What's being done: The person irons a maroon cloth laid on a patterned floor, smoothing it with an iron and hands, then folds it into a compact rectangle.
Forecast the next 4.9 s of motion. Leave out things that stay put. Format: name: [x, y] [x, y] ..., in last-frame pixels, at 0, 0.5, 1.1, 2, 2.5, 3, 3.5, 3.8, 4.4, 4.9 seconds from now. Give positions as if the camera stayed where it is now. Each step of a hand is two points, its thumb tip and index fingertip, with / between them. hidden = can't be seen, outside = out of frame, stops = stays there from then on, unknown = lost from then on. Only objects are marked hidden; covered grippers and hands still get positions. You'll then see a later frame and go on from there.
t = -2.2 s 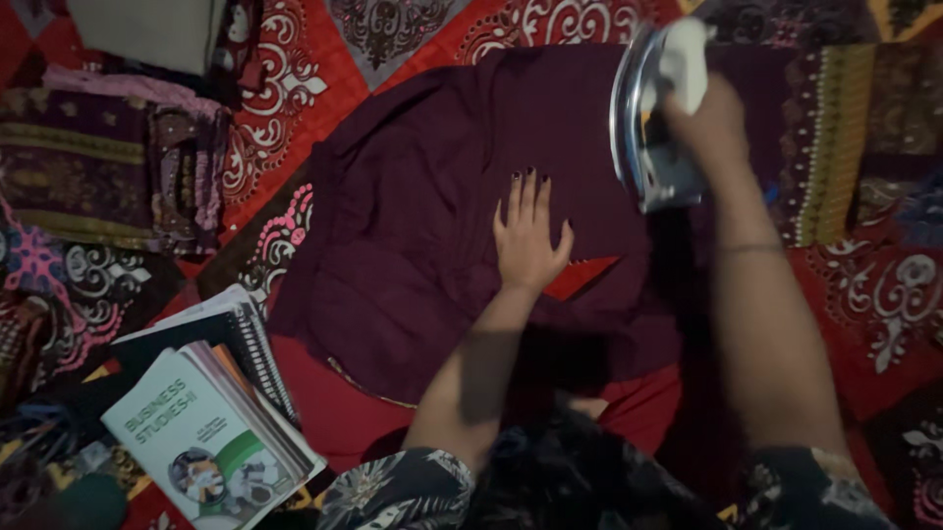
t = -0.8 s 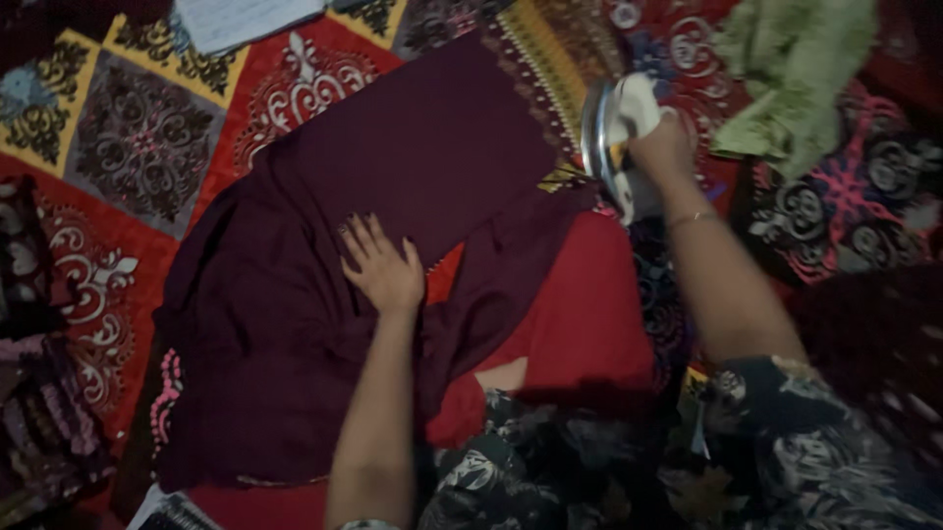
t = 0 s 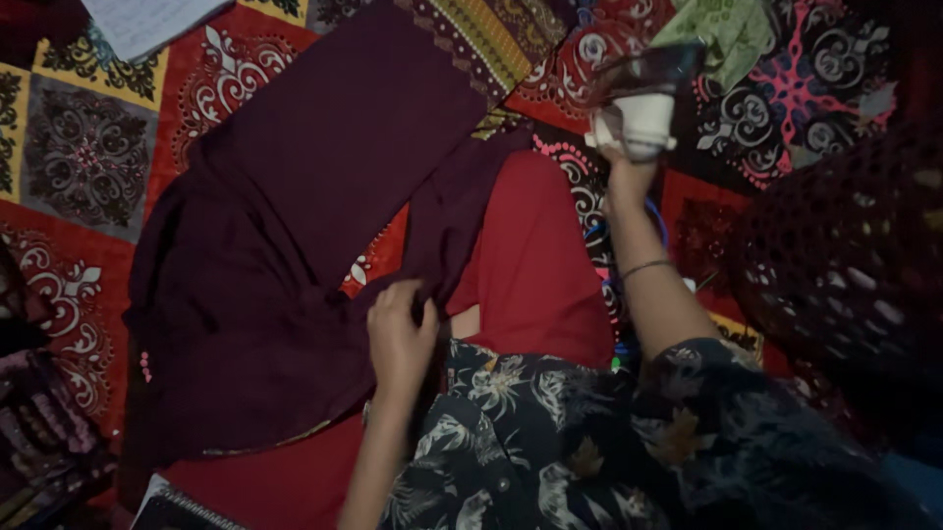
white clothes iron: [642, 106] [609, 189] stops
maroon trousers with gold border: [309, 243] [312, 256] [360, 264] [212, 272] [282, 239] [254, 263] [261, 246] [276, 234] [284, 215] [303, 219]
left hand: [427, 302]/[417, 285] [457, 311]/[474, 267] [273, 417]/[254, 379] [23, 506]/outside [178, 384]/[114, 405] [54, 461]/[2, 461] [204, 353]/[183, 328] [208, 321]/[182, 288] [98, 275]/[66, 265] [310, 327]/[307, 311]
right hand: [606, 142]/[631, 122] [540, 187]/[564, 165] [600, 172]/[558, 159] [462, 82]/[454, 58] [316, 264]/[306, 254] [317, 257]/[313, 254] [417, 184]/[423, 158] [442, 169]/[480, 112] [490, 48]/[496, 39] [492, 84]/[501, 54]

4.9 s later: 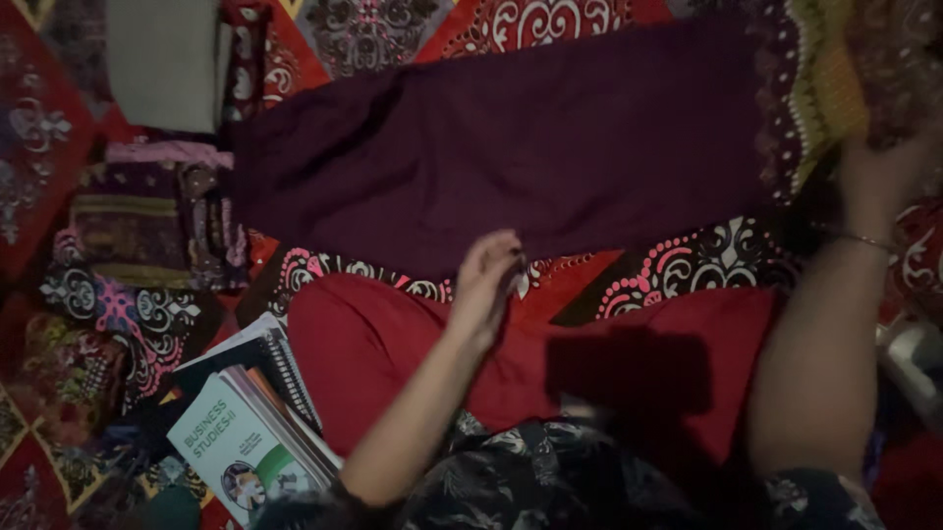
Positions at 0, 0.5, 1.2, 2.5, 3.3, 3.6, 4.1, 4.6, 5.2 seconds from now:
maroon trousers with gold border: [560, 147] [554, 126] [562, 109] [534, 159] [534, 190] [538, 189] [520, 183] [498, 229] [498, 229]
left hand: [507, 256]/[510, 238] [471, 215]/[490, 216] [415, 222]/[416, 212] [322, 251]/[334, 230] [369, 250]/[347, 235] [509, 283]/[514, 257] [513, 278]/[509, 250] [622, 395]/[669, 369] [656, 490]/[715, 498]
right hand: [857, 128]/[904, 102] [884, 90]/[853, 57] outside [910, 136]/[919, 110] [816, 248]/[827, 243] [791, 244]/[826, 237] [823, 241]/[840, 262] [648, 293]/[645, 286] [583, 240]/[579, 241]

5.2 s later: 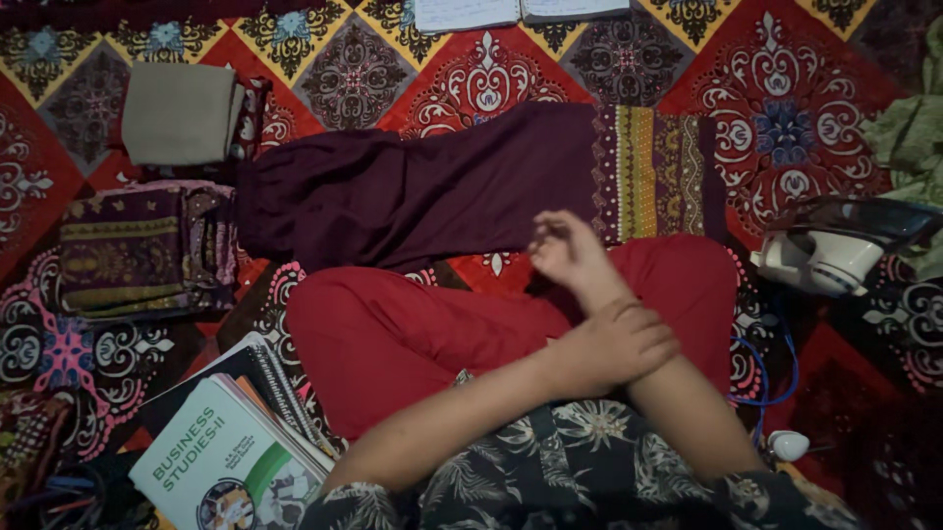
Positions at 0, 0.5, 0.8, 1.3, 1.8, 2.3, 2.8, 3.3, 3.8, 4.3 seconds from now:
maroon trousers with gold border: [479, 184] [483, 194] [495, 194] [512, 193] [519, 190] [564, 195] [456, 64] [468, 178] [484, 174] [478, 181]
left hand: [639, 362]/[679, 344] [494, 263]/[502, 246] [499, 263]/[504, 247] [503, 248]/[506, 247] [537, 258]/[546, 271] [400, 210]/[415, 192] [219, 107]/[217, 107] [340, 254]/[315, 258] [526, 253]/[540, 268] [552, 259]/[563, 266]
right hand: [551, 217]/[548, 219] [697, 231]/[711, 240] [685, 241]/[702, 244] [697, 242]/[750, 226] [715, 211]/[761, 189] [810, 197]/[829, 185] [776, 91]/[787, 74] [676, 224]/[678, 221] [689, 172]/[683, 162] [600, 204]/[631, 156]

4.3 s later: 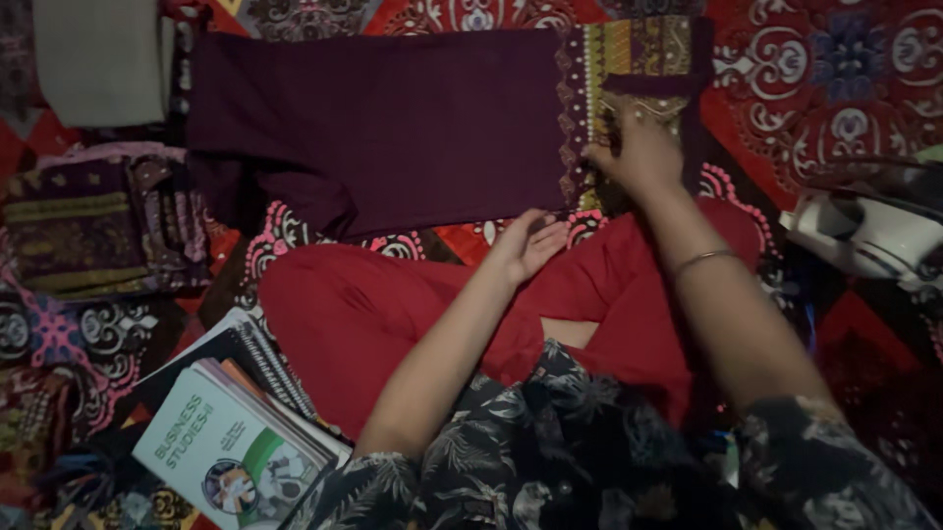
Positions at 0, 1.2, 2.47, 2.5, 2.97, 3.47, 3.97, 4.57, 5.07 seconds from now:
maroon trousers with gold border: [449, 130] [459, 76] [442, 138] [442, 138] [458, 114] [486, 134] [462, 126] [388, 127] [361, 115]
left hand: [539, 212]/[551, 219] [283, 133]/[289, 160] [327, 220]/[319, 218] [327, 216]/[319, 215] [367, 188]/[360, 192] [369, 201]/[368, 198] [261, 211]/[275, 216] [195, 162]/[167, 146] [163, 117]/[125, 106]
right hand: [593, 152]/[632, 92] [785, 45]/[817, 6] [663, 162]/[699, 170] [664, 158]/[699, 167] [759, 65]/[774, 73] unknown

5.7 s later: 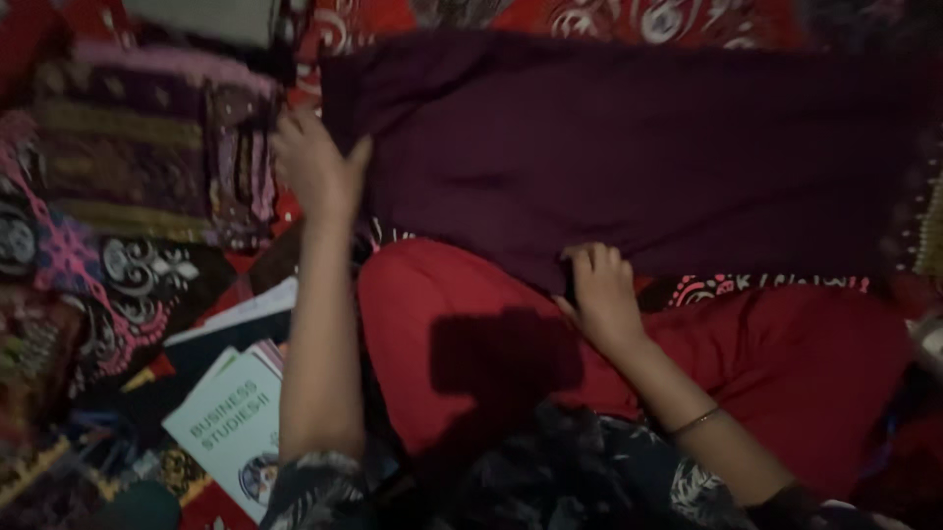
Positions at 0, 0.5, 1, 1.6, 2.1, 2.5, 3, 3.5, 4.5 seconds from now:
maroon trousers with gold border: [641, 162] [696, 181] [724, 155] [672, 130] [641, 135] [646, 176] [597, 162] [609, 177] [481, 195]
left hand: [372, 142]/[326, 111] [560, 295]/[574, 259] [568, 168]/[567, 150] [408, 193]/[354, 146] [334, 160]/[277, 142] [405, 175]/[358, 133] [585, 221]/[606, 179] [584, 218]/[587, 200] [428, 166]/[432, 168]
right hand: [561, 294]/[568, 254] [716, 276]/[706, 241] [784, 186]/[791, 168] [809, 212]/[858, 172] [762, 213]/[767, 201] [739, 257]/[740, 232] [858, 251]/[877, 235] [929, 205]/outside [610, 230]/[617, 205]

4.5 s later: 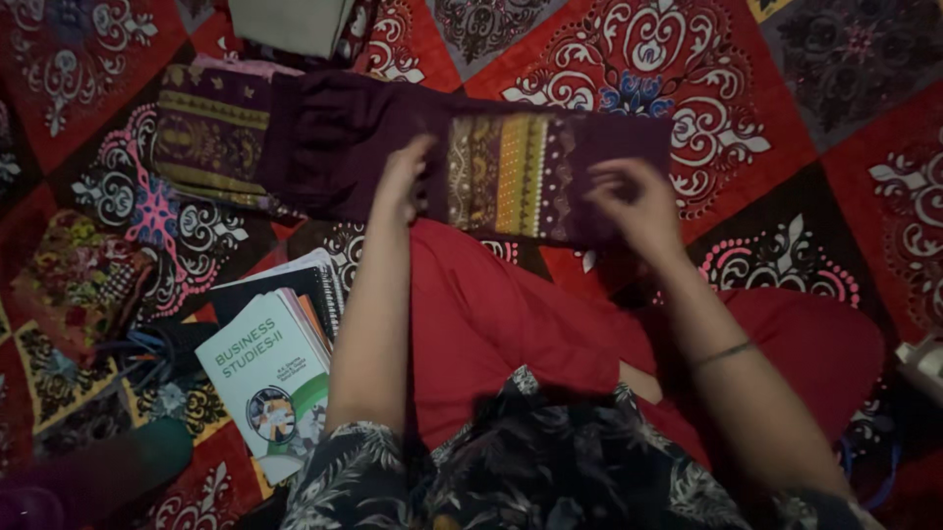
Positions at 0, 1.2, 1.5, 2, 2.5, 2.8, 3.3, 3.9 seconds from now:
maroon trousers with gold border: [471, 165] [713, 212] [728, 216] [684, 200] [682, 214] [672, 213] [659, 206] [585, 203]
left hand: [427, 134]/[434, 144] [671, 240]/[658, 246] [719, 231]/[693, 209] [547, 194]/[519, 168] [531, 211]/[521, 182] [531, 208]/[520, 185] [545, 172]/[547, 165] [518, 192]/[498, 159]
right hand: [587, 207]/[595, 184] [872, 248]/[939, 234] [881, 251]/[937, 238] [876, 235]/[906, 225] [787, 250]/[787, 241] [788, 246]/[803, 235] [746, 196]/[809, 169] [634, 277]/[651, 255]

